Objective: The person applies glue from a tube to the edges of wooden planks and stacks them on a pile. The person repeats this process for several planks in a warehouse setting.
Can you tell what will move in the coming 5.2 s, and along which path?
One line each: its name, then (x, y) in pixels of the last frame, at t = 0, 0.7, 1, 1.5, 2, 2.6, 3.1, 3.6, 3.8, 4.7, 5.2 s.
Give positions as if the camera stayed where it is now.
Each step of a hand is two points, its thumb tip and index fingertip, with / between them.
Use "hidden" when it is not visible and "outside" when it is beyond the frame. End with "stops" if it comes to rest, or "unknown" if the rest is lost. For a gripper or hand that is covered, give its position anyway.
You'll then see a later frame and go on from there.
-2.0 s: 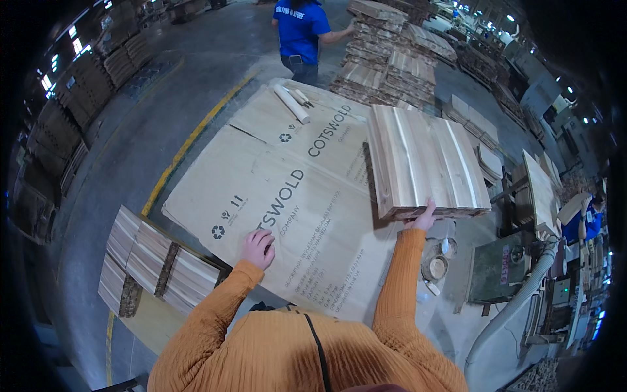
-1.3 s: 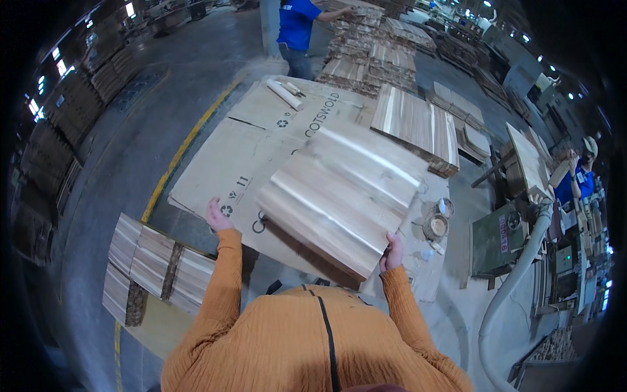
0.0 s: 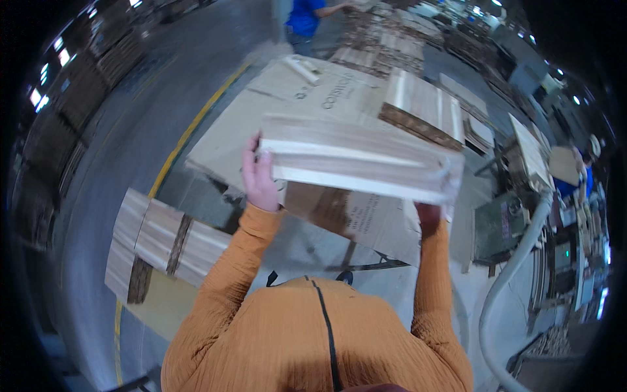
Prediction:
striped wooden panel with a knot: (361, 162) (367, 134) (388, 144) (379, 143) (381, 133) (380, 125) (377, 125) stops
small white glue bottle: hidden (429, 216) (429, 216) (429, 216) (429, 216) (429, 216) (429, 216) (429, 216) (429, 216) (430, 218) (479, 148)
left hand: (263, 152)/(258, 135) (275, 126)/(273, 91) (312, 166)/(298, 127) (284, 154)/(269, 115) (287, 136)/(276, 100) (291, 116)/(282, 85) (287, 117)/(280, 86) unknown
right hand: (447, 182)/(432, 166) (476, 202)/(473, 200) (449, 196)/(450, 194) (445, 193)/(444, 190) (469, 132)/(466, 131) (436, 95)/(436, 93) (441, 104)/(433, 88) (442, 112)/(438, 89) (442, 112)/(440, 90) (425, 225)/(433, 221) (477, 153)/(474, 150)

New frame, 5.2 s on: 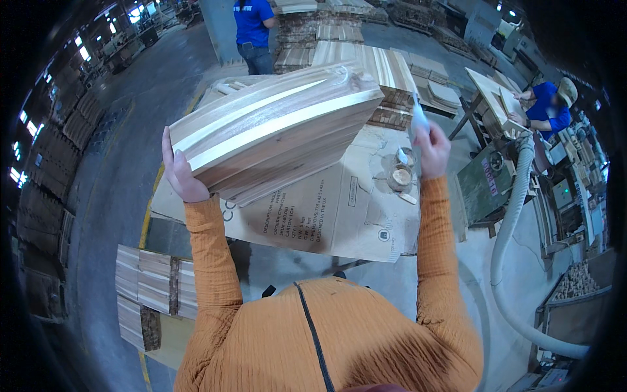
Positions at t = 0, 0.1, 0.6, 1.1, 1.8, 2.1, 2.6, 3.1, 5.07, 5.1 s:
small white glue bottle: (420, 121) (413, 95) (385, 66) (387, 68) (386, 69) (385, 70) (385, 69) (387, 68) (358, 58) (356, 57)
right hand: (418, 127)/(416, 124) (415, 96)/(410, 95) (388, 57)/(387, 61) (389, 59)/(388, 63) (388, 60)/(387, 65) (388, 59)/(387, 65) (387, 61)/(385, 64) (393, 59)/(390, 63) (353, 66)/(358, 62) (353, 66)/(358, 62)

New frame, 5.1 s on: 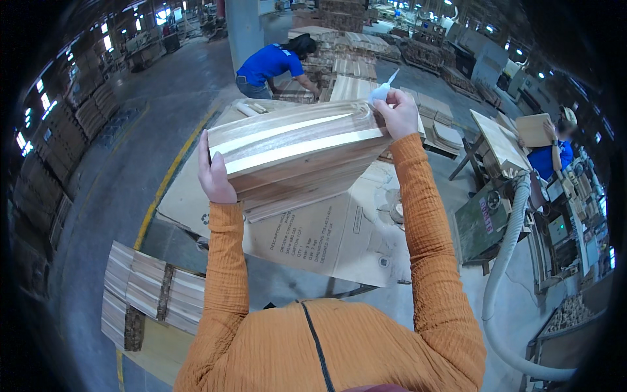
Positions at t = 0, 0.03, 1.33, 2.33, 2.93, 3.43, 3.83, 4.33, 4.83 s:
small white glue bottle: (379, 94) (377, 93) (375, 102) (397, 114) (397, 117) (397, 115) (397, 113) (397, 115) (400, 117)
right hand: (373, 101)/(376, 98) (373, 101)/(377, 97) (374, 108)/(379, 104) (401, 119)/(405, 116) stops

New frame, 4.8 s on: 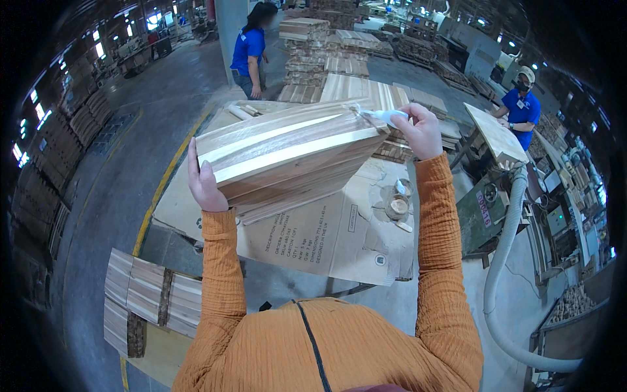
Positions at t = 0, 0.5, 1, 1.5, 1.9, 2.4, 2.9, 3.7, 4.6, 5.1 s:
striped wooden panel with a knot: (289, 159) (288, 158) (281, 159) (298, 178) (293, 224) (278, 250) (285, 243) (287, 239) (204, 262) (149, 298)
small white glue bottle: (391, 118) (410, 125) (407, 238) (397, 246) stops
left hand: (205, 165)/(197, 139) (206, 165)/(198, 139) (212, 174)/(197, 145) (208, 208)/(194, 175) (187, 243)/(193, 217) (216, 279)/(224, 267) (245, 293)/(252, 286) (254, 188)/(246, 185) (182, 264)/(193, 266) (159, 338)/(166, 333)
right hand: (395, 119)/(399, 116) (416, 125)/(411, 124) (405, 236)/(408, 239) (405, 248)/(413, 244) (384, 207)/(362, 211) (342, 230)/(341, 220) (344, 311)/(347, 317) (320, 296)/(311, 295) (300, 260)/(296, 258) (177, 267)/(190, 269)

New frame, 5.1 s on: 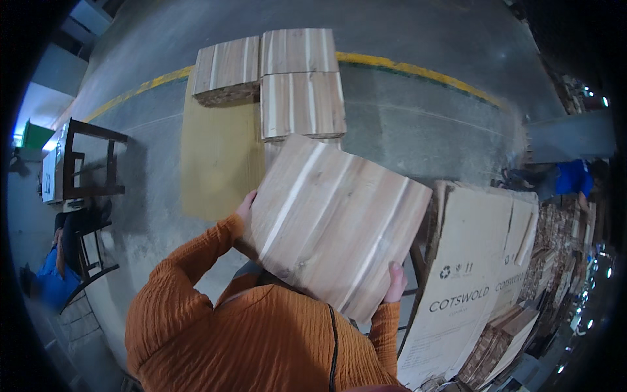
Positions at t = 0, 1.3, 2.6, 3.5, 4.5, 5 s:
striped wooden panel with a knot: (335, 225) (304, 168) (364, 246) hidden hidden hidden
striped wooden panel with chalk marks: (511, 341) (511, 341) (511, 341) (505, 345) (486, 345) (470, 344)
left hand: (258, 192)/(268, 192) (260, 175)/(261, 185) (432, 252)/(432, 250) (519, 323)/(512, 307) (469, 351)/(472, 327) (502, 311)/(493, 306)
right hand: (396, 265)/(389, 258) (345, 177)/(343, 176) (404, 328)/(403, 324) (409, 360)/(412, 357) (461, 376)/(453, 370) (449, 381)/(447, 378)

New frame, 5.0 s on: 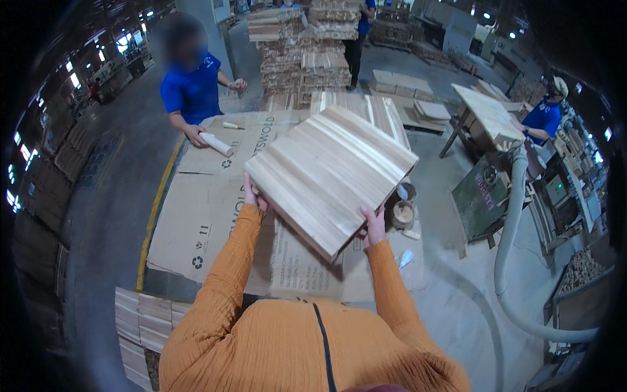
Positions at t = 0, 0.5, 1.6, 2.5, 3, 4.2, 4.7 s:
striped wooden panel with chalk marks: (331, 178) (289, 246) (250, 235) (336, 182) (309, 189) (206, 337) (202, 327)
left hand: (244, 173)/(261, 176) (217, 257)/(224, 255) (183, 225)/(177, 182) (192, 259)/(177, 223) (199, 254)/(186, 223) (242, 276)/(189, 228) (247, 275)/(192, 227)
right hand: (362, 208)/(380, 199) (348, 260)/(350, 246) (382, 206)/(367, 204) (411, 213)/(413, 212) (411, 205)/(412, 203) (332, 159)/(333, 154) (336, 163)/(336, 159)

